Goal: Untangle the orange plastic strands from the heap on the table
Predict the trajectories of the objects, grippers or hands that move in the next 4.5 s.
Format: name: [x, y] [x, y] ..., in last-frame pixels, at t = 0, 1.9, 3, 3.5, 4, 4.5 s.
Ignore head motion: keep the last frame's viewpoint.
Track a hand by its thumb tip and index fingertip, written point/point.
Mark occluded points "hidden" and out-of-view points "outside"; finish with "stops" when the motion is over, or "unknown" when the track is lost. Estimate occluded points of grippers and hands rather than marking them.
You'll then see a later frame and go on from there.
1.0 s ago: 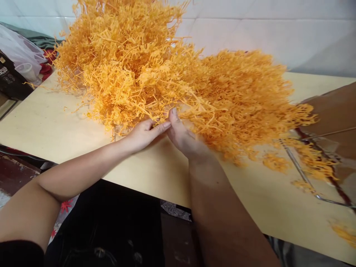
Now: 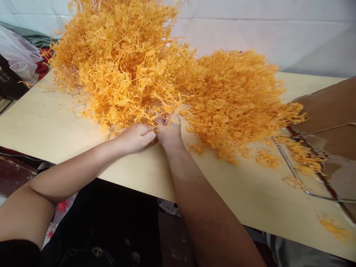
tangled heap of orange plastic strands: [122, 63] hidden [114, 67] [115, 67] [114, 66] [115, 63]
small orange plastic sprig: hidden hidden [164, 123] [163, 114] [190, 110] hidden
left hand: [153, 135]/[147, 144] [216, 92]/[226, 94] [163, 130]/[157, 125] [156, 123]/[152, 128] [155, 125]/[156, 131] [159, 118]/[157, 122]

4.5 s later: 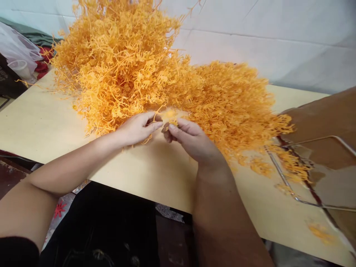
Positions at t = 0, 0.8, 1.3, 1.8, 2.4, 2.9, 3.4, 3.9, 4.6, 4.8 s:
tangled heap of orange plastic strands: [121, 68] [121, 67] [112, 65] [104, 63] [101, 57] [104, 57] [107, 48] [111, 50] [108, 53] [107, 53]
small orange plastic sprig: [170, 116] [165, 121] [169, 125] hidden hidden hidden hidden hidden hidden hidden
left hand: [163, 124]/[160, 128] [164, 126]/[162, 126] [157, 136]/[154, 129] [139, 140]/[145, 142] unknown
right hand: [168, 125]/[167, 132] [164, 128]/[161, 122] [164, 122]/[169, 127] [227, 95]/[228, 99] [125, 108]/[127, 109] [143, 96]/[148, 94] [137, 97]/[143, 99] [124, 98]/[130, 99] [143, 82]/[146, 99] [138, 86]/[141, 102]

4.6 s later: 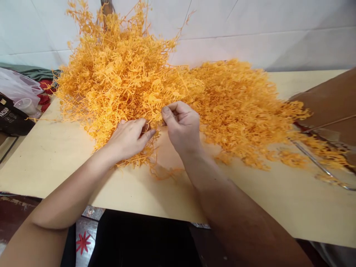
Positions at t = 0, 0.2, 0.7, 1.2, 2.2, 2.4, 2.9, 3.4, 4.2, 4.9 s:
tangled heap of orange plastic strands: [118, 83] [117, 83] [118, 83] [119, 82] [112, 85] [113, 86] [112, 86] [108, 83] [115, 83] [115, 82]
left hand: [154, 131]/[145, 134] [148, 125]/[141, 135] [150, 127]/[141, 139] [150, 129]/[141, 140] [149, 128]/[149, 131] [150, 129]/[151, 130] [148, 127]/[149, 130] [150, 134]/[145, 142] [153, 125]/[149, 131] [151, 122]/[151, 132]
right hand: [161, 104]/[163, 117] [157, 110]/[158, 121] [150, 116]/[156, 123] [154, 114]/[156, 120] [255, 102]/[273, 101] [227, 113]/[235, 108] [142, 139]/[153, 143] [201, 102]/[211, 120] [158, 126]/[164, 133] [150, 146]/[157, 156]

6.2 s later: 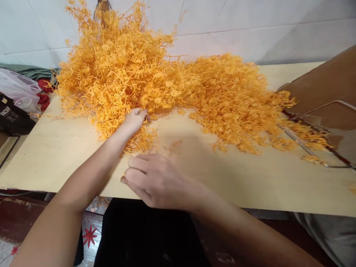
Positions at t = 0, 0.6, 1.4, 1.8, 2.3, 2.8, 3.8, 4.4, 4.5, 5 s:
tangled heap of orange plastic strands: [118, 76] [115, 79] [115, 78] [116, 75] [122, 74] stops
left hand: [147, 110]/[149, 121] [150, 109]/[152, 112] [144, 106]/[144, 114] [140, 106]/[140, 112] [143, 104]/[142, 115] [162, 140]/[156, 132] [163, 132]/[156, 137] [168, 139]/[156, 144] [166, 138]/[156, 144] [165, 142]/[155, 142]
right hand: [134, 163]/[142, 173] [138, 122]/[145, 123] [186, 112]/[188, 118] [208, 113]/[215, 114] [162, 129]/[167, 135] [177, 121]/[183, 128] [180, 135]/[191, 145] [174, 140]/[183, 148] [174, 149]/[185, 157] [169, 137]/[166, 129]

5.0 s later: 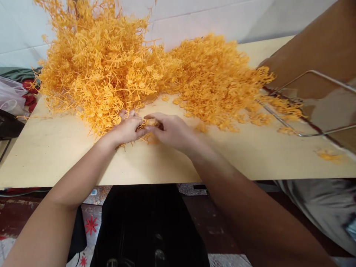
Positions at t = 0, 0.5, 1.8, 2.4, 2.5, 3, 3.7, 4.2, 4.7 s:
small orange plastic sprig: [149, 123] [148, 128] [148, 123] [195, 122] [211, 117] hidden hidden hidden hidden
left hand: [148, 131]/[140, 132] [144, 131]/[145, 135] [149, 124]/[143, 131] [150, 126]/[147, 121] [151, 124]/[149, 113] [130, 93]/[143, 98] [129, 97]/[141, 102] [143, 118]/[144, 123] [142, 130]/[143, 134]
right hand: [149, 126]/[147, 118] [147, 136]/[156, 141] [149, 126]/[157, 133] [186, 124]/[184, 113] [199, 120]/[202, 109] [185, 109]/[190, 109] [124, 143]/[119, 145] [151, 117]/[154, 117] [144, 125]/[149, 132]

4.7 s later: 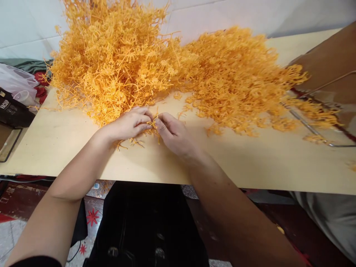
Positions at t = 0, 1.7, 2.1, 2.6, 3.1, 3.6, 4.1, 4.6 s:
tangled heap of orange plastic strands: [112, 61] [104, 62] [105, 60] [100, 64] [103, 64] [103, 62] [106, 61] [105, 61]
left hand: [151, 127]/[151, 131] [116, 90]/[126, 87] [124, 91]/[129, 95] [131, 91]/[134, 100] [139, 96]/[137, 105] [142, 97]/[139, 107] [155, 115]/[149, 113] [153, 109]/[151, 111]
right hand: [153, 121]/[158, 129] [226, 109]/[223, 100] [141, 114]/[154, 118] [140, 111]/[141, 106] [136, 115]/[145, 116] [140, 119]/[154, 128] [149, 114]/[154, 125] [149, 121]/[162, 133]

